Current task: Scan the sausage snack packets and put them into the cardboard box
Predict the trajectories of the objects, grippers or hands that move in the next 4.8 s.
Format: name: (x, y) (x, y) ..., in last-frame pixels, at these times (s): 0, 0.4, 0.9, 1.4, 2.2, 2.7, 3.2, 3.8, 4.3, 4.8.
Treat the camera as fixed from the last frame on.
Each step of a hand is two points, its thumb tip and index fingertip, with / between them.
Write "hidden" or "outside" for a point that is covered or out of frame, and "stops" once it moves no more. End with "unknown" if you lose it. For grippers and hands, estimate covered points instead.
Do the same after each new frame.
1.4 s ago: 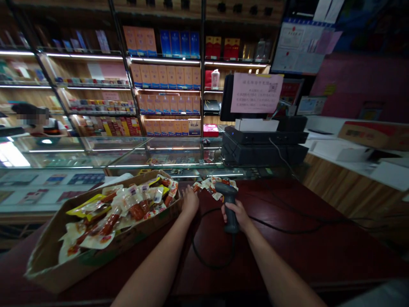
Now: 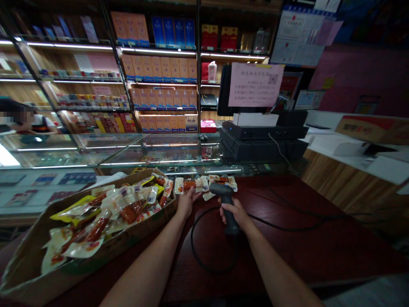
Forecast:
dark gray handheld barcode scanner: (228, 206) (227, 206) (228, 202) (197, 202) (221, 199) (231, 200) (230, 202) (229, 204) (229, 204) (224, 198)
white sausage snack packet: (191, 184) (191, 184) (194, 185) (123, 188) hidden hidden hidden hidden hidden hidden
white sausage snack packet: (210, 193) (210, 193) (210, 193) (210, 193) (210, 193) (205, 185) (199, 190) (197, 188) (197, 187) (191, 179)
left hand: (194, 186)/(192, 185) (194, 186)/(193, 186) (199, 186)/(196, 183) (138, 184)/(139, 189) (195, 192)/(196, 181) (208, 193)/(207, 192) (193, 197)/(194, 193) (194, 196)/(195, 192) (195, 195)/(194, 191) (193, 185)/(190, 181)
right hand: (221, 203)/(220, 201) (221, 203)/(220, 201) (223, 200)/(220, 198) (190, 202)/(187, 195) (215, 198)/(214, 198) (227, 198)/(223, 195) (225, 199)/(222, 197) (223, 202)/(221, 200) (223, 202)/(221, 200) (218, 197)/(214, 193)

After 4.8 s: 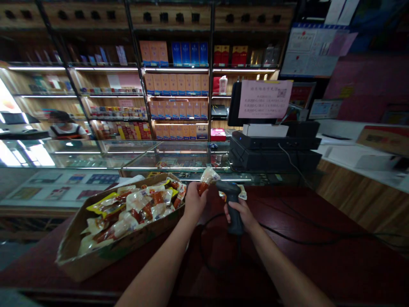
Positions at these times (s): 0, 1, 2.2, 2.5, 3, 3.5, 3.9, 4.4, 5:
dark gray handheld barcode scanner: (234, 204) (232, 201) (247, 207) (243, 213) (243, 221) (242, 223) (241, 223) (223, 211) (213, 211)
white sausage snack packet: (241, 192) (241, 192) (222, 203) (221, 210) (207, 202) (207, 202) (208, 202) (185, 189) (154, 197)
white sausage snack packet: (227, 186) (227, 186) (209, 197) (200, 202) stops
left hand: (205, 190)/(202, 186) (210, 198)/(211, 191) (217, 207)/(215, 205) (217, 215)/(214, 211) (205, 207)/(202, 204) (206, 208)/(203, 205) (206, 208)/(203, 205) (186, 192)/(182, 188) (172, 195)/(172, 189)
right hand: (228, 202)/(224, 199) (227, 199)/(226, 197) (241, 202)/(237, 201) (238, 209)/(234, 206) (238, 218)/(232, 214) (236, 219)/(233, 217) (236, 219)/(231, 216) (218, 208)/(214, 207) (206, 208)/(204, 210)

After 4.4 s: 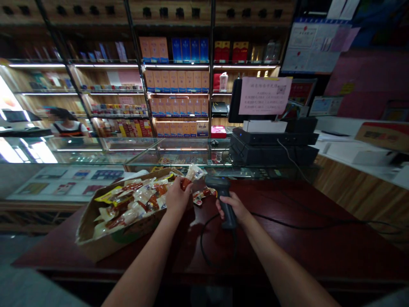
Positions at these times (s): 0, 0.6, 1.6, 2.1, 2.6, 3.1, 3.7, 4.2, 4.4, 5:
dark gray handheld barcode scanner: (225, 200) (215, 200) (238, 204) (238, 204) (234, 211) (234, 211) (233, 203) (204, 201) (209, 205) (229, 214)
white sausage snack packet: (190, 178) (164, 184) hidden hidden hidden hidden hidden hidden hidden hidden
white sausage snack packet: (202, 195) (202, 195) (209, 189) (210, 189) (209, 185) (209, 185) (207, 179) (126, 188) hidden hidden
left hand: (190, 183)/(185, 180) (177, 186)/(177, 181) (210, 193)/(209, 190) (211, 195)/(208, 186) (210, 197)/(204, 180) (210, 190)/(204, 179) (204, 193)/(201, 175) (128, 190)/(126, 177) (128, 189)/(127, 180) (175, 219)/(177, 215)
right hand: (220, 197)/(216, 196) (209, 197)/(207, 199) (233, 201)/(229, 198) (233, 202)/(228, 199) (229, 209)/(225, 207) (228, 209)/(226, 209) (229, 200)/(221, 197) (198, 199)/(192, 196) (203, 201)/(197, 198) (224, 211)/(219, 206)

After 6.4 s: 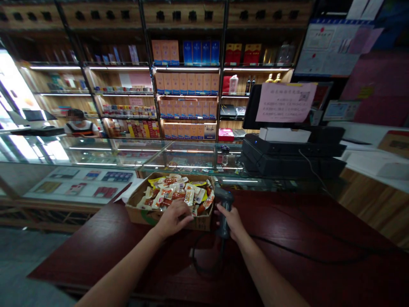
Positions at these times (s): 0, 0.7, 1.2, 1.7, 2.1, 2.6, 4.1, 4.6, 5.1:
dark gray handheld barcode scanner: (224, 211) (239, 227) (223, 224) (212, 210) (221, 209) (225, 215) (269, 228) (243, 230) (237, 231)
white sausage snack packet: (189, 197) (191, 188) (178, 189) (174, 187) (184, 193) (193, 194) (258, 201) stops
left hand: (192, 217)/(189, 218) (197, 190)/(196, 190) (187, 192)/(181, 189) (182, 188)/(178, 184) (190, 195)/(187, 189) (195, 201)/(194, 197) (224, 194)/(223, 188) (194, 196)/(186, 192) (190, 179)/(191, 180)
right hand: (216, 205)/(219, 205) (235, 223)/(230, 219) (215, 221)/(215, 217) (205, 204)/(206, 202) (212, 206)/(212, 202) (215, 210)/(215, 210) (261, 218)/(257, 218) (235, 222)/(234, 221) (229, 223)/(228, 220)

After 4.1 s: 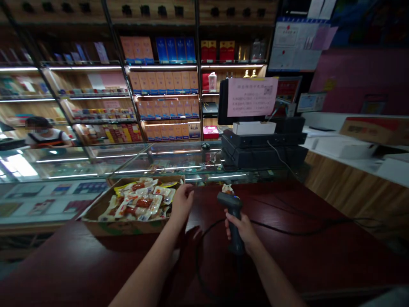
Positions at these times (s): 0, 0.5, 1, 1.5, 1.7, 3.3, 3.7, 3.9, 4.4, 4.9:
dark gray handheld barcode scanner: (234, 220) (210, 226) (202, 228) (194, 231) (189, 231) (253, 228) (225, 225) (214, 228) (203, 233) (202, 234)
white sausage snack packet: hidden (161, 195) (156, 196) (159, 192) (155, 193) (224, 193) stops
white sausage snack packet: hidden hidden hidden hidden hidden hidden hidden hidden (159, 194) (154, 171)
left hand: (194, 192)/(193, 186) (166, 198)/(156, 195) (158, 181)/(159, 183) (158, 192)/(155, 193) (154, 193)/(151, 195) (224, 195)/(220, 186) (169, 193)/(170, 189) (154, 198)/(160, 195) (157, 203)/(165, 195) (162, 175)/(156, 172)
right hand: (225, 212)/(225, 211) (200, 220)/(203, 218) (191, 222)/(195, 219) (181, 227)/(187, 223) (176, 228)/(182, 223) (243, 218)/(243, 217) (215, 218)/(218, 216) (204, 221)/(208, 219) (192, 226)/(198, 224) (190, 228)/(196, 225)

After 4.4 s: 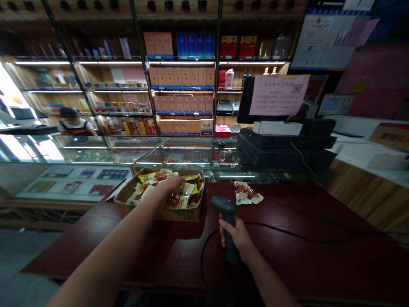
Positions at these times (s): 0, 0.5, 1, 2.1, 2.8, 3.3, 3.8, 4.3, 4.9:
dark gray handheld barcode scanner: (228, 225) (227, 226) (218, 219) (252, 214) (273, 221) (250, 223) (243, 224) (241, 226) (222, 232)
white sausage snack packet: (181, 185) (183, 162) (185, 195) (218, 190) (233, 188) stops
left hand: (178, 193)/(185, 187) (188, 167)/(181, 164) (191, 202)/(188, 195) (222, 192)/(219, 185) (236, 191)/(235, 186) (188, 179)/(189, 170) (183, 176)/(186, 173) (189, 183)/(189, 181) (188, 186)/(185, 184)
right hand: (218, 218)/(221, 216) (217, 219)/(220, 218) (208, 214)/(209, 211) (244, 206)/(245, 208) (265, 210)/(263, 211) (242, 214)/(241, 213) (240, 221)/(232, 214) (238, 223)/(231, 216) (212, 230)/(212, 223)

